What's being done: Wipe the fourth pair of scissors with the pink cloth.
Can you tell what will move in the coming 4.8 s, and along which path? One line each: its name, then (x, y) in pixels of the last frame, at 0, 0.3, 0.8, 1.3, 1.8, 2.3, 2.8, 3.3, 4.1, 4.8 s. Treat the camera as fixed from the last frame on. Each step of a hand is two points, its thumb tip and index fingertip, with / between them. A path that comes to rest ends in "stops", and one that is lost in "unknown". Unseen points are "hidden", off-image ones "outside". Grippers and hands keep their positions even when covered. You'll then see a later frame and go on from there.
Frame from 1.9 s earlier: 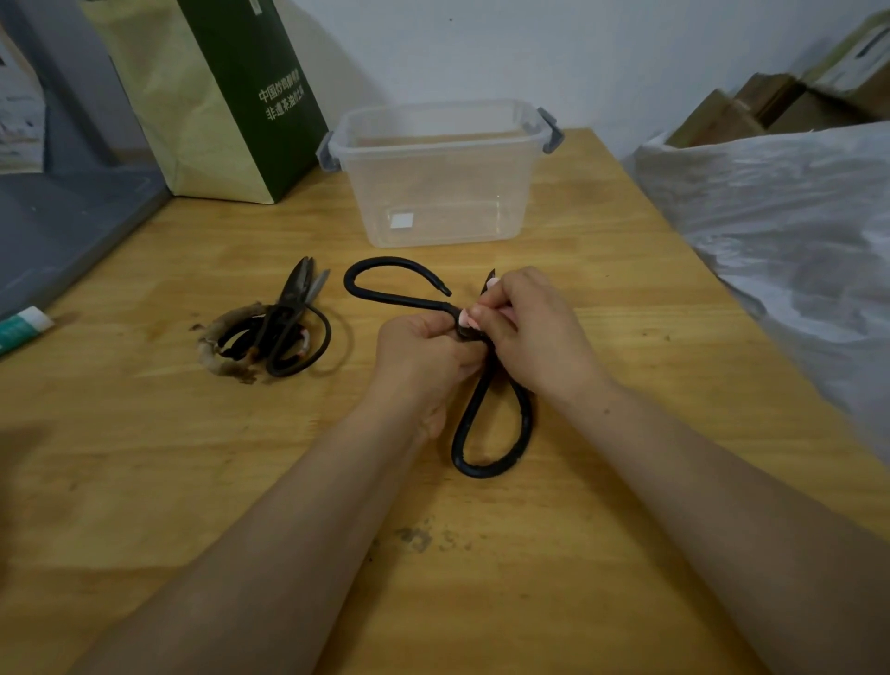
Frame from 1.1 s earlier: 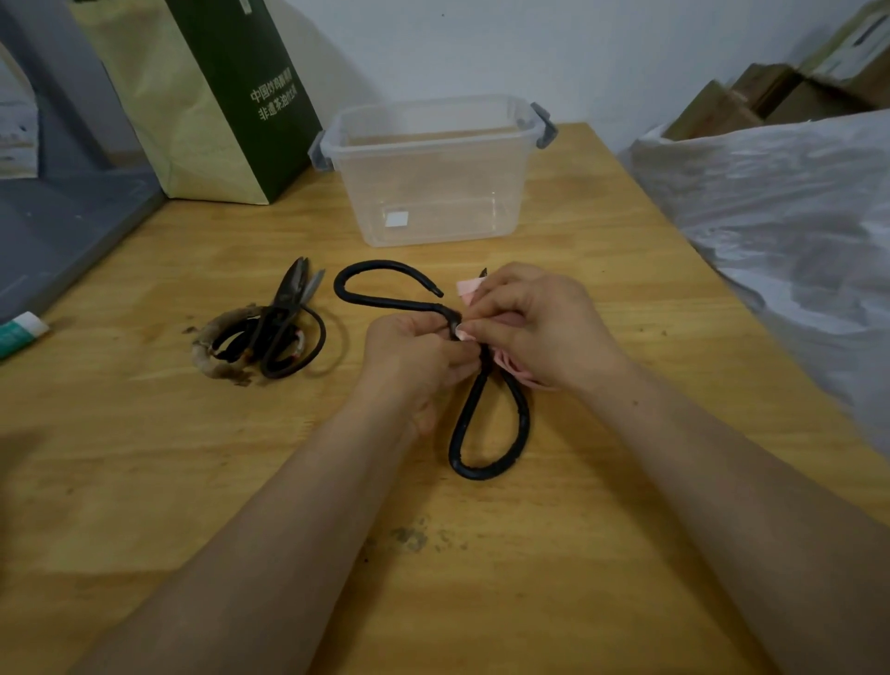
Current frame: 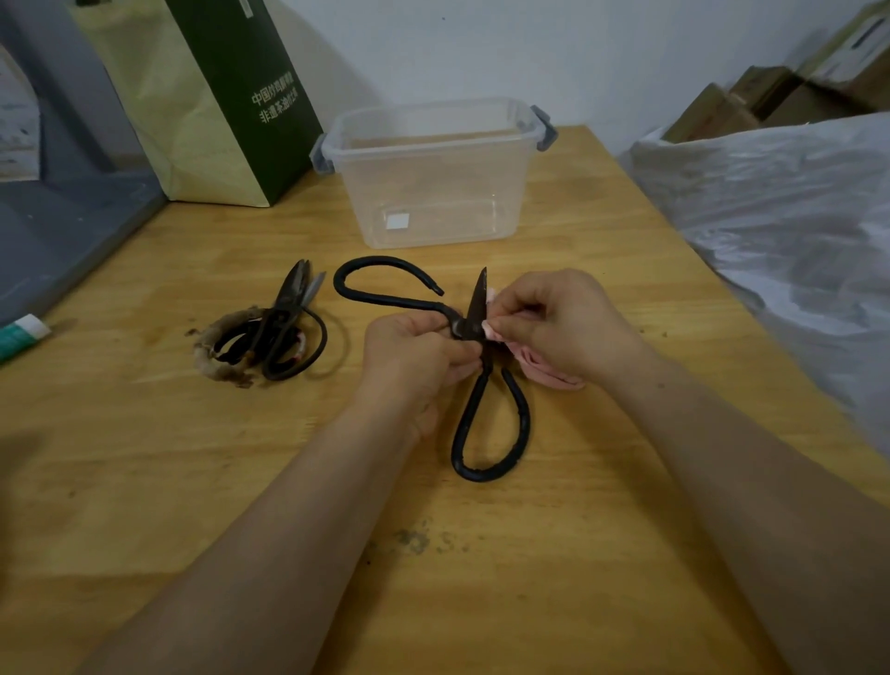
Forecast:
large black iron scissors: (469, 330) (468, 329) (471, 328) (470, 313) (476, 311) (469, 306) (466, 307) (463, 301) stops
pink cloth: (528, 356) (530, 360) (534, 355) (516, 332) (530, 337) (562, 298) (542, 338) (535, 329) (519, 307) (579, 297)
left hand: (479, 355)/(478, 319) (479, 357)/(480, 321) (480, 353)/(479, 319) (471, 335)/(471, 296) (477, 333)/(477, 297) (470, 328)/(471, 295) (466, 328)/(467, 293) (463, 323)/(460, 290) (466, 308)/(464, 291) (464, 309)/(453, 287)
right hand: (483, 322)/(485, 327) (478, 319)/(487, 318) (490, 321)/(495, 314) (486, 303)/(482, 295) (500, 312)/(494, 310) (543, 249)/(533, 256) (514, 315)/(504, 302) (509, 302)/(500, 288) (516, 250)/(516, 253) (564, 257)/(555, 253)

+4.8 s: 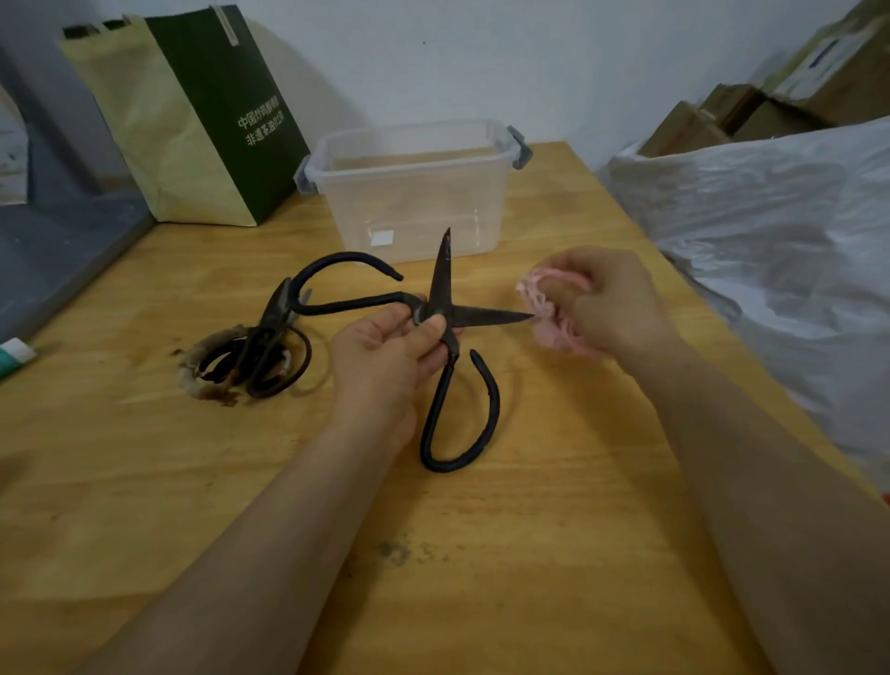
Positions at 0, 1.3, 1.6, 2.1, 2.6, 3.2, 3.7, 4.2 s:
large black iron scissors: (438, 313) (463, 326) (467, 333) (451, 322) (450, 317) (453, 320) (443, 315) (445, 315)
pink cloth: (553, 309) (534, 343) (527, 359) (538, 360) (537, 363) (537, 370) (560, 372) (520, 282)
left hand: (443, 323)/(433, 302) (462, 334)/(468, 311) (468, 340)/(474, 316) (451, 327)/(441, 306) (446, 320)/(430, 299) (451, 323)/(432, 303) (437, 316)/(420, 297) (440, 314)/(423, 299)
right hand: (539, 271)/(529, 268) (498, 326)/(494, 316) (482, 339)/(483, 341) (496, 334)/(514, 335) (498, 335)/(511, 345) (485, 334)/(504, 349) (513, 344)/(526, 353) (481, 273)/(484, 268)

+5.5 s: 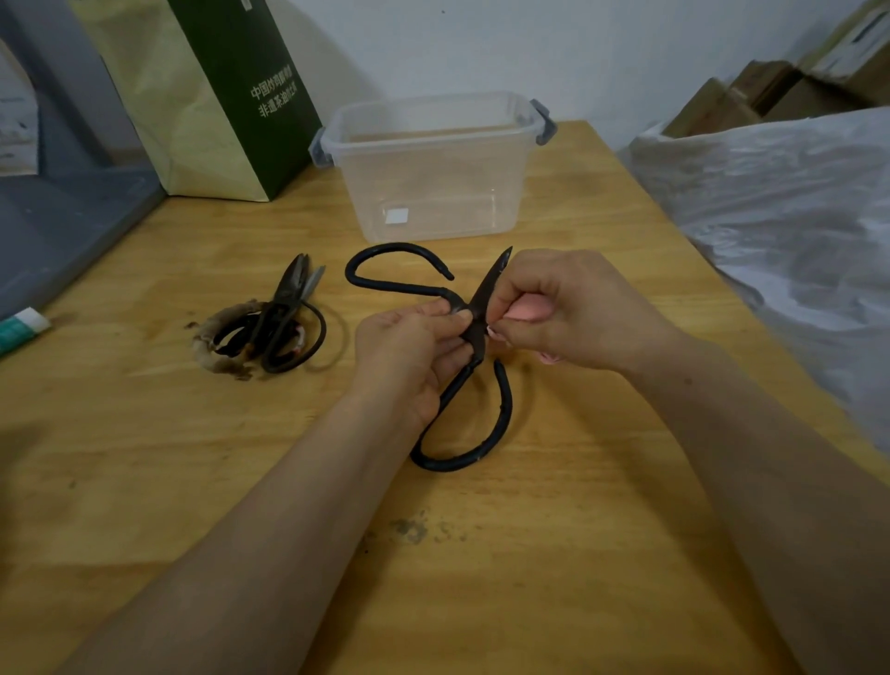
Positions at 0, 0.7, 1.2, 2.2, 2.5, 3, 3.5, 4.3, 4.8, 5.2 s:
large black iron scissors: (474, 316) (477, 312) (476, 316) (469, 306) (475, 307) (485, 307) (483, 305) (501, 309) stops
pink cloth: (527, 312) (539, 295) (523, 315) (511, 329) (562, 291) (530, 301) (530, 332) (548, 304) (543, 315) (544, 304)
left hand: (472, 318)/(460, 304) (473, 314)/(461, 299) (474, 316)/(463, 301) (465, 307)/(453, 292) (472, 307)/(455, 291) (488, 307)/(469, 292) (489, 312)/(476, 292) (502, 312)/(498, 293) (500, 308)/(499, 290) (508, 311)/(500, 294)
right hand: (492, 332)/(489, 320) (506, 285)/(514, 286) (490, 321)/(499, 317) (485, 299)/(496, 294) (554, 242)/(559, 241) (519, 262)/(534, 258) (500, 304)/(495, 317) (515, 268)/(514, 289) (504, 285)/(509, 303) (511, 271)/(511, 288)

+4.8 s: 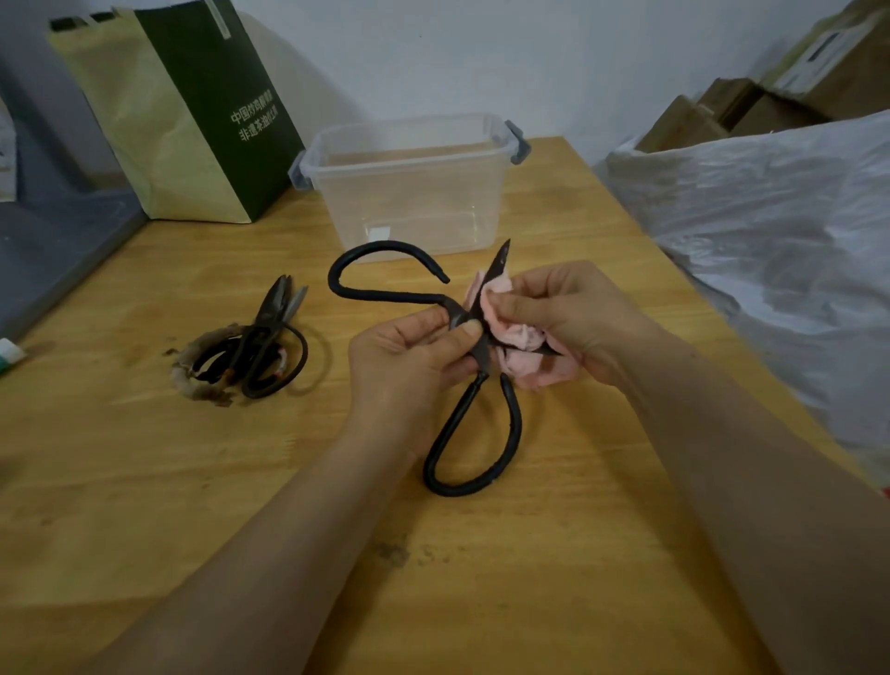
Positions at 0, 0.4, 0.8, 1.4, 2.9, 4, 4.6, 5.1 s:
pink cloth: (520, 333) (522, 321) (528, 304) (526, 326) (526, 269) (503, 334) (506, 337) (513, 332)
left hand: (478, 327)/(476, 309) (485, 330)/(477, 314) (493, 336)/(484, 319) (488, 335)/(481, 317) (488, 333)/(481, 309) (469, 328)/(452, 310) (464, 327)/(462, 306) (467, 331)/(465, 316)
right hand: (481, 304)/(487, 321) (487, 290)/(489, 306) (503, 268)/(498, 284) (485, 297)/(486, 314) (513, 252)/(511, 250) (484, 298)/(484, 303) (467, 304)/(480, 294) (476, 298)/(495, 294)

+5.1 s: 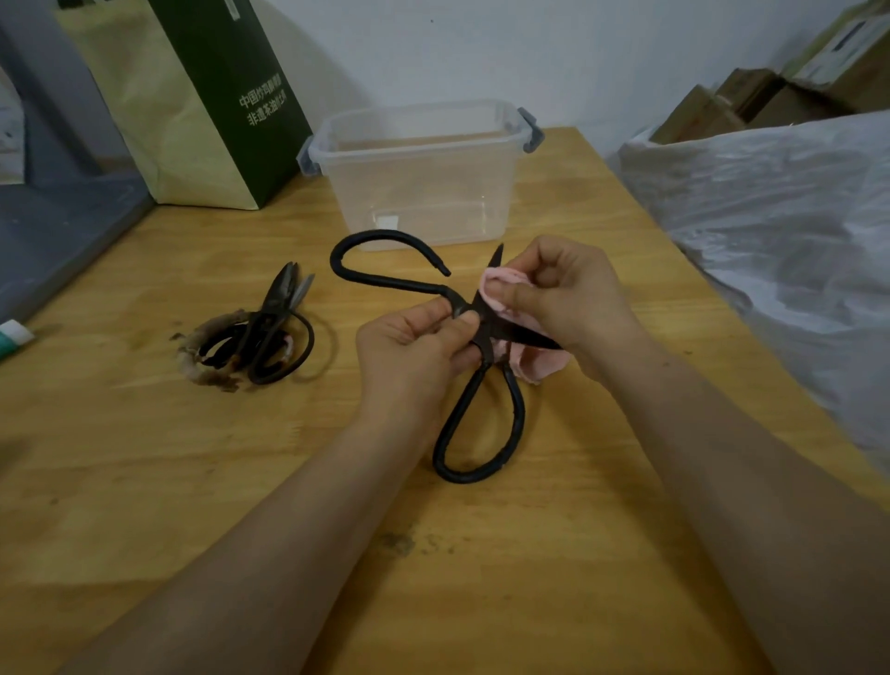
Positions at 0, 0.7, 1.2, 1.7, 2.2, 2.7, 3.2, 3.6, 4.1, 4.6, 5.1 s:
large black iron scissors: (481, 320) (492, 320) (479, 321) (496, 319) (484, 315) (487, 316) (500, 323) (471, 301) (466, 301) (467, 302) (455, 295)
pink cloth: (523, 323) (539, 315) (527, 333) (541, 303) (529, 312) (530, 316) (558, 282) (536, 332) (517, 335) (524, 346) (502, 332)
left hand: (476, 321)/(474, 306) (489, 318)/(489, 305) (480, 316)/(479, 301) (492, 318)/(499, 305) (481, 312)/(481, 299) (483, 315)/(487, 300) (498, 317)/(493, 300) (466, 303)/(458, 280) (466, 299)/(453, 278) (462, 303)/(453, 282) (454, 293)/(432, 272)
right hand: (486, 288)/(506, 284) (502, 283)/(531, 268) (485, 311)/(514, 296) (509, 261)/(540, 255) (491, 282)/(518, 274) (492, 285)/(520, 275) (556, 223)/(583, 225) (500, 268)/(501, 270) (475, 315)/(480, 302) (485, 319)/(476, 309) (474, 289)/(473, 298)

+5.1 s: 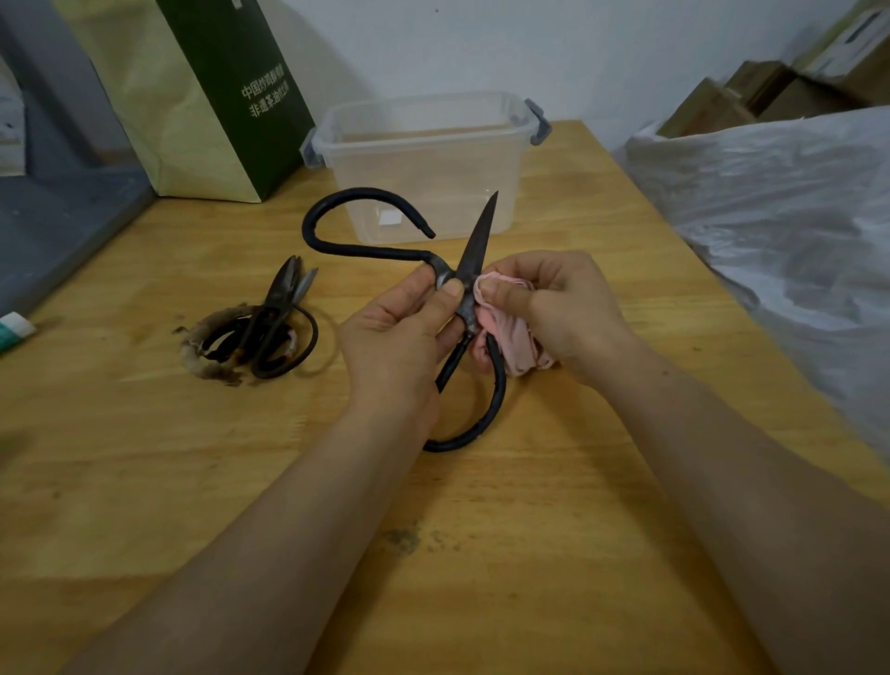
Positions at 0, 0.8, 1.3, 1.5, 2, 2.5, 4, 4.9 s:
large black iron scissors: (462, 290) (465, 294) (458, 291) (450, 286) (454, 293) (457, 292) (468, 328) (445, 289)
pink cloth: (509, 327) (525, 336) (501, 333) (530, 325) (541, 357) (568, 284) (500, 325) (548, 315)
left hand: (460, 287)/(438, 265) (462, 292)/(441, 270) (453, 288)/(436, 270) (444, 283)/(423, 265) (447, 291)/(429, 274) (451, 286)/(438, 267) (458, 308)/(466, 306) (423, 280)/(422, 276)
right hand: (480, 284)/(479, 292) (477, 303)/(478, 299) (471, 274)/(484, 288) (515, 249)/(510, 270) (491, 302)/(496, 312) (577, 210)/(559, 232) (456, 305)/(448, 303) (531, 230)/(533, 227)

